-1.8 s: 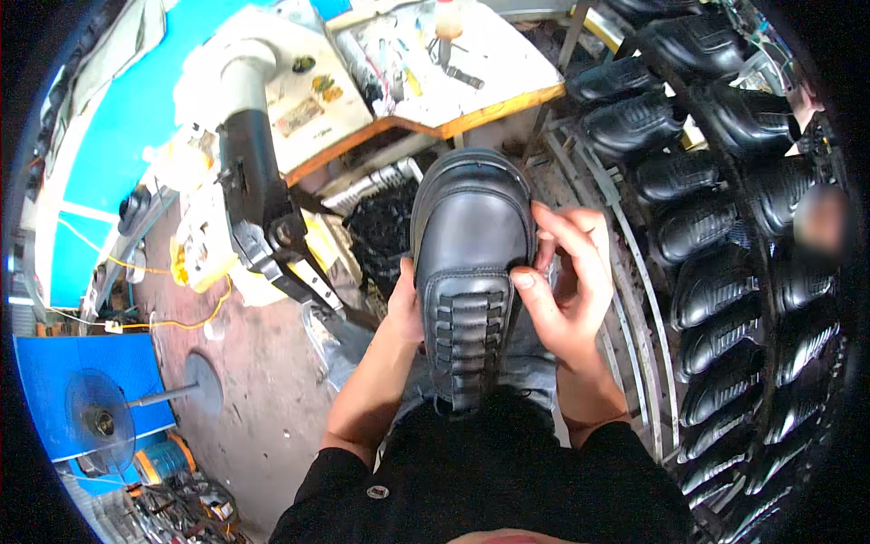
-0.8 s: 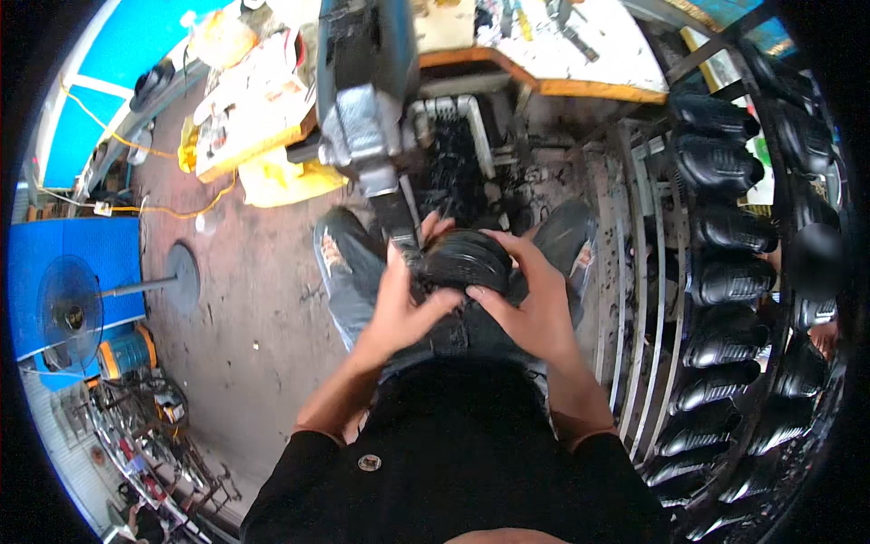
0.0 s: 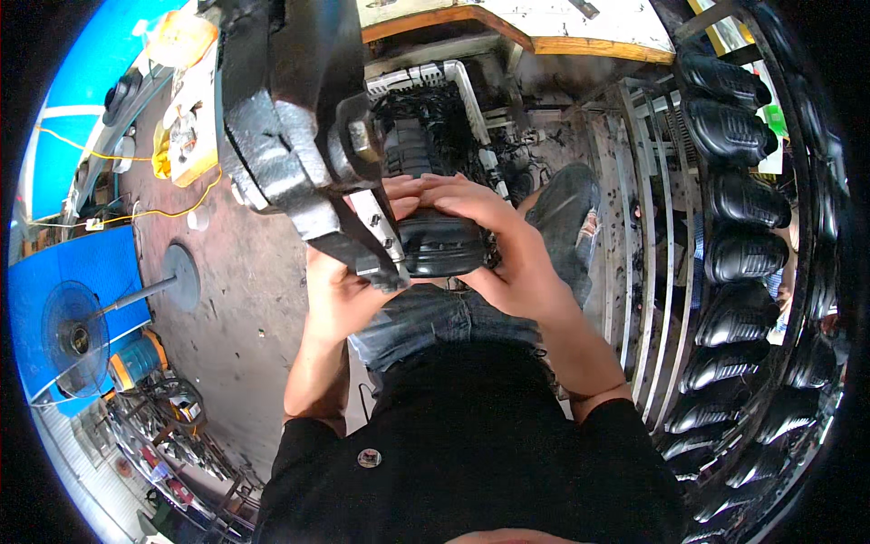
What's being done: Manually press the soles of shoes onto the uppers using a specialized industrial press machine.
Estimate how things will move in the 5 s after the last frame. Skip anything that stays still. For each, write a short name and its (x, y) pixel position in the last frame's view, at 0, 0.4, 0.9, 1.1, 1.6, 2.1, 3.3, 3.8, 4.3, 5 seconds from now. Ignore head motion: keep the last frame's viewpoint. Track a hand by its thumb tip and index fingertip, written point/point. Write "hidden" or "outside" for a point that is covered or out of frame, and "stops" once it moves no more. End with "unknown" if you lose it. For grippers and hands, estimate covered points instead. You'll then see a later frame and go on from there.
black leather shoe: (435, 231) (439, 212) (531, 258) hidden hidden hidden hidden hidden hidden hidden
black leather shoe: hidden hidden hidden hidden hidden (754, 432) (484, 215) (377, 225) (418, 238) (442, 223)
left hand: (432, 270)/(418, 202) (418, 278)/(379, 208) (417, 216)/(432, 202) (465, 239)/(480, 229) (479, 263)/(488, 257) (510, 290)/(524, 246) (367, 295)/(319, 195) (307, 280)/(245, 215) (420, 274)/(400, 207) (430, 288)/(414, 217)
right hand: (449, 263)/(436, 205) (440, 262)/(411, 204) (547, 302)/(574, 235) unknown

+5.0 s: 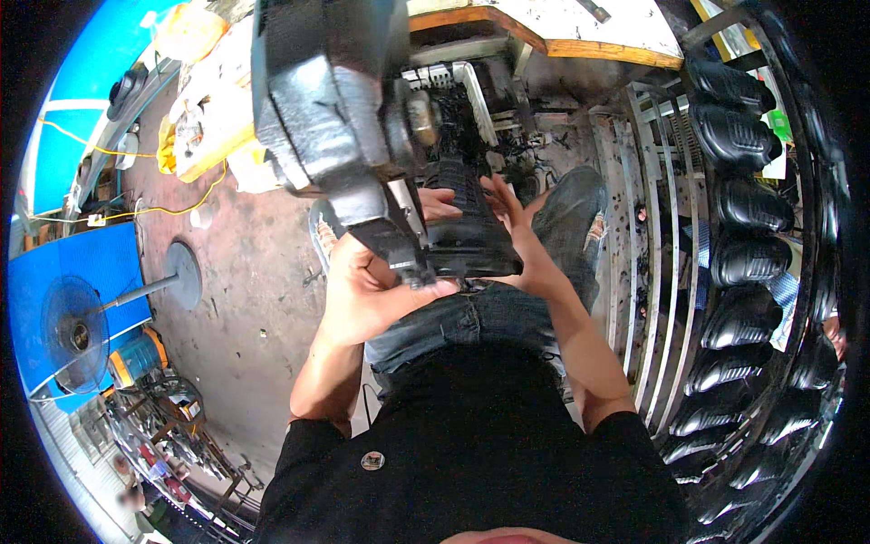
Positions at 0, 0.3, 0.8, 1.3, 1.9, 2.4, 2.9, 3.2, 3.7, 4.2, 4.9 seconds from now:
black leather shoe: (465, 224) (466, 227) (533, 211) (533, 216) (495, 230) (391, 238) (441, 245) (471, 235) (485, 224) (503, 228) (594, 256)
left hand: (456, 290)/(444, 217) (446, 293)/(436, 224) (424, 269)/(417, 194) (386, 242)/(375, 193) (342, 248)/(351, 203) (347, 303)/(259, 216) (422, 295)/(387, 211) (437, 308)/(397, 222) (426, 298)/(397, 225) (470, 287)/(441, 220) (443, 242)/(452, 208)
right hand: (472, 277)/(498, 175) (487, 269)/(494, 184) (631, 238)/(623, 153) (622, 272)/(650, 170) (586, 269)/(626, 168) (478, 293)/(481, 174) (445, 298)/(456, 157) (494, 296)/(514, 208) (566, 283)/(569, 193) (577, 286)/(592, 204) (638, 341)/(685, 277)

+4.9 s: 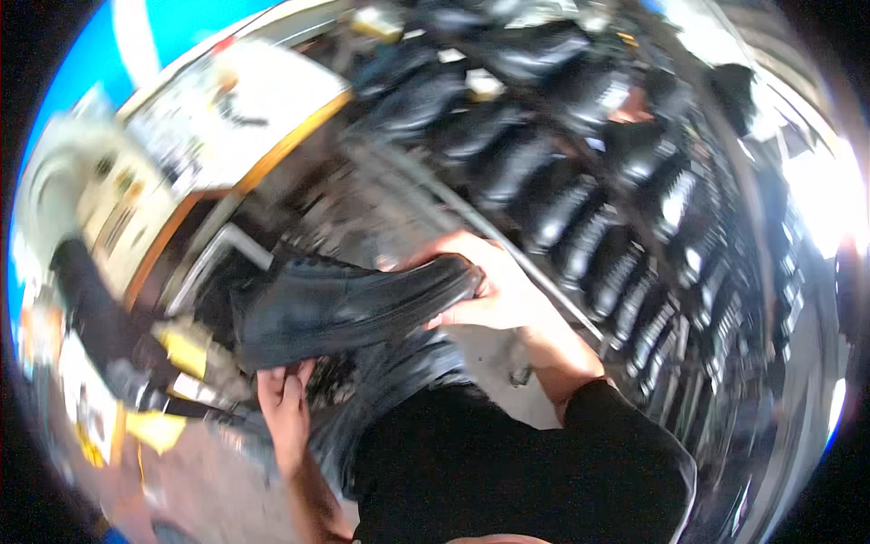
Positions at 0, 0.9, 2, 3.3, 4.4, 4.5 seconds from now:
black leather shoe: (351, 307) (791, 223) hidden hidden hidden hidden
black leather shoe: hidden hidden (319, 314) (245, 393) (301, 330) (302, 325)
left hand: (293, 373)/(281, 346) (346, 362)/(343, 340) (303, 409)/(221, 361) (279, 415)/(213, 381) (274, 413)/(243, 367) (272, 413)/(243, 367)
right hand: (441, 323)/(429, 253) (789, 259)/(807, 249) (422, 271)/(410, 202) (281, 397)/(236, 355) (379, 313)/(336, 248) (386, 302)/(345, 235)

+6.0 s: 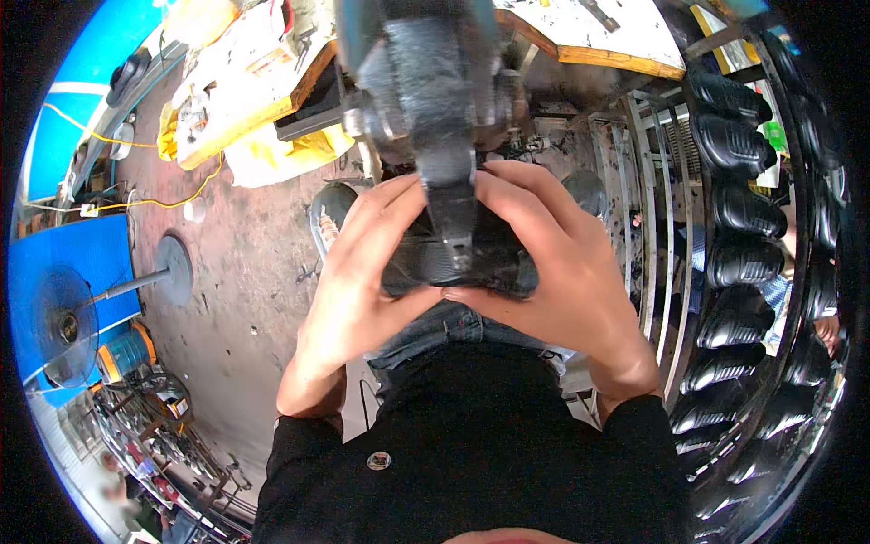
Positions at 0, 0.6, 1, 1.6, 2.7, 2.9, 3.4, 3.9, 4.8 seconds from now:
black leather shoe: (455, 252) (494, 232) (531, 215) (496, 204) (466, 220) (490, 215) hidden hidden hidden
left hand: (434, 291)/(426, 185) (433, 300)/(402, 248) (433, 277)/(420, 237) (382, 248)/(345, 197) (422, 268)/(402, 200) (413, 234)/(414, 202) (496, 256)/(506, 251) (497, 266)/(507, 258) (522, 295)/(541, 247)
right hand: (468, 297)/(475, 184) (540, 275)/(552, 211) (626, 266)/(690, 174) (509, 257)/(534, 183) (457, 267)/(455, 186) (471, 268)/(467, 198) unknown

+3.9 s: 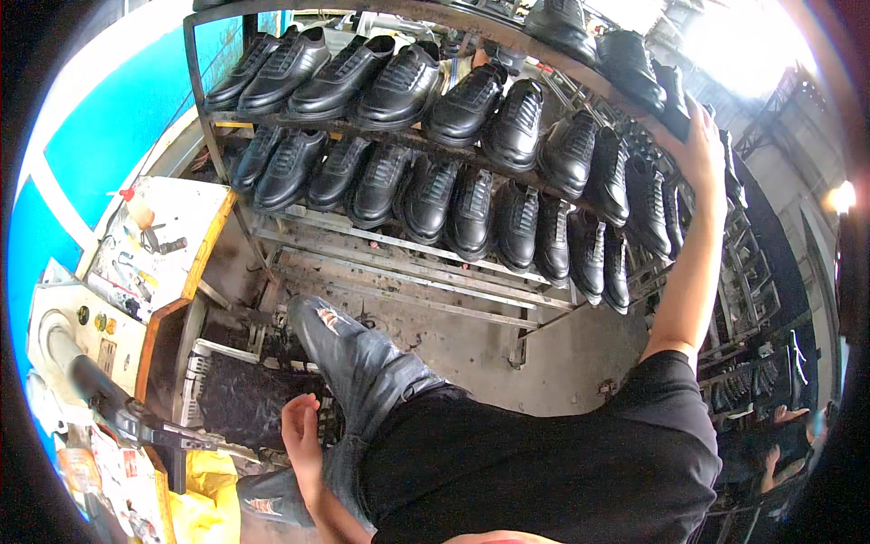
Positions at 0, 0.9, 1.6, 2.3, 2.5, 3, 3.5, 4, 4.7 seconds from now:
black leather shoe: (707, 125) (416, 153) (262, 362) (217, 444) (216, 448) (226, 435) (241, 417) (248, 380) (232, 423)
left hand: (309, 408)/(308, 398) (322, 401)/(296, 374) (286, 437)/(204, 431) (240, 511)/(201, 510) (237, 517)/(205, 525) (255, 447)/(210, 431) (265, 447)/(225, 429) (249, 455)/(217, 433) (243, 505)/(226, 489)
right hand: (666, 135)/(680, 97) (534, 206)/(560, 168) (319, 292)/(305, 252) (268, 394)/(228, 352) (262, 418)/(220, 379) (257, 441)/(212, 412) (299, 426)/(245, 380) (303, 344)/(247, 305) (275, 384)/(206, 342)

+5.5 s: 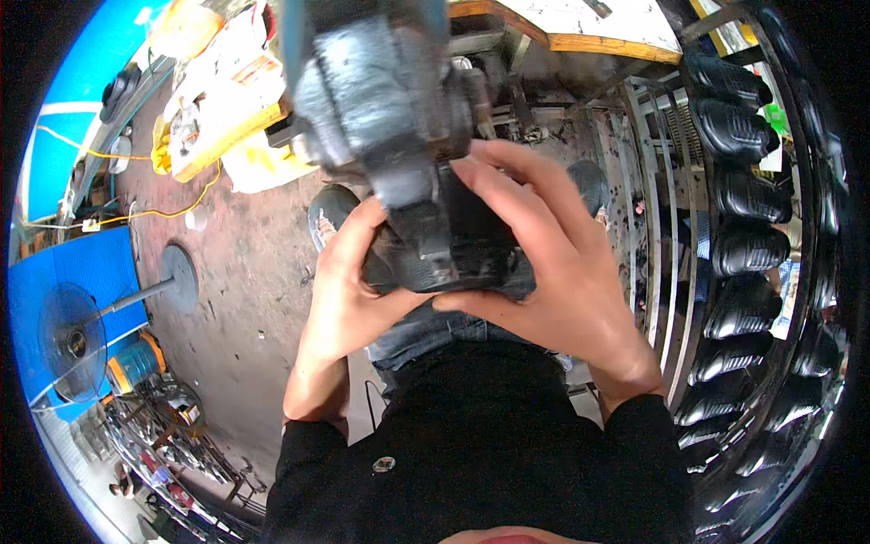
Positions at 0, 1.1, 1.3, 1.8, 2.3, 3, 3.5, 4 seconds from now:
black leather shoe: (455, 238) (533, 203) (540, 224) (546, 247) (740, 442) hidden hidden hidden
black leather shoe: hidden hidden hidden hidden hidden hidden (666, 283) (549, 222)
left hand: (437, 287)/(412, 200) (458, 290)/(426, 213) (408, 280)/(409, 227) (483, 318)/(464, 280) (482, 245)/(496, 225) (511, 278)/(522, 262) (517, 308)/(520, 206) (481, 302)/(425, 188)
right hand: (463, 301)/(469, 168) (647, 261)/(648, 183) (651, 264)/(649, 174) (750, 213)/(687, 99) (719, 502)/(767, 482) unknown

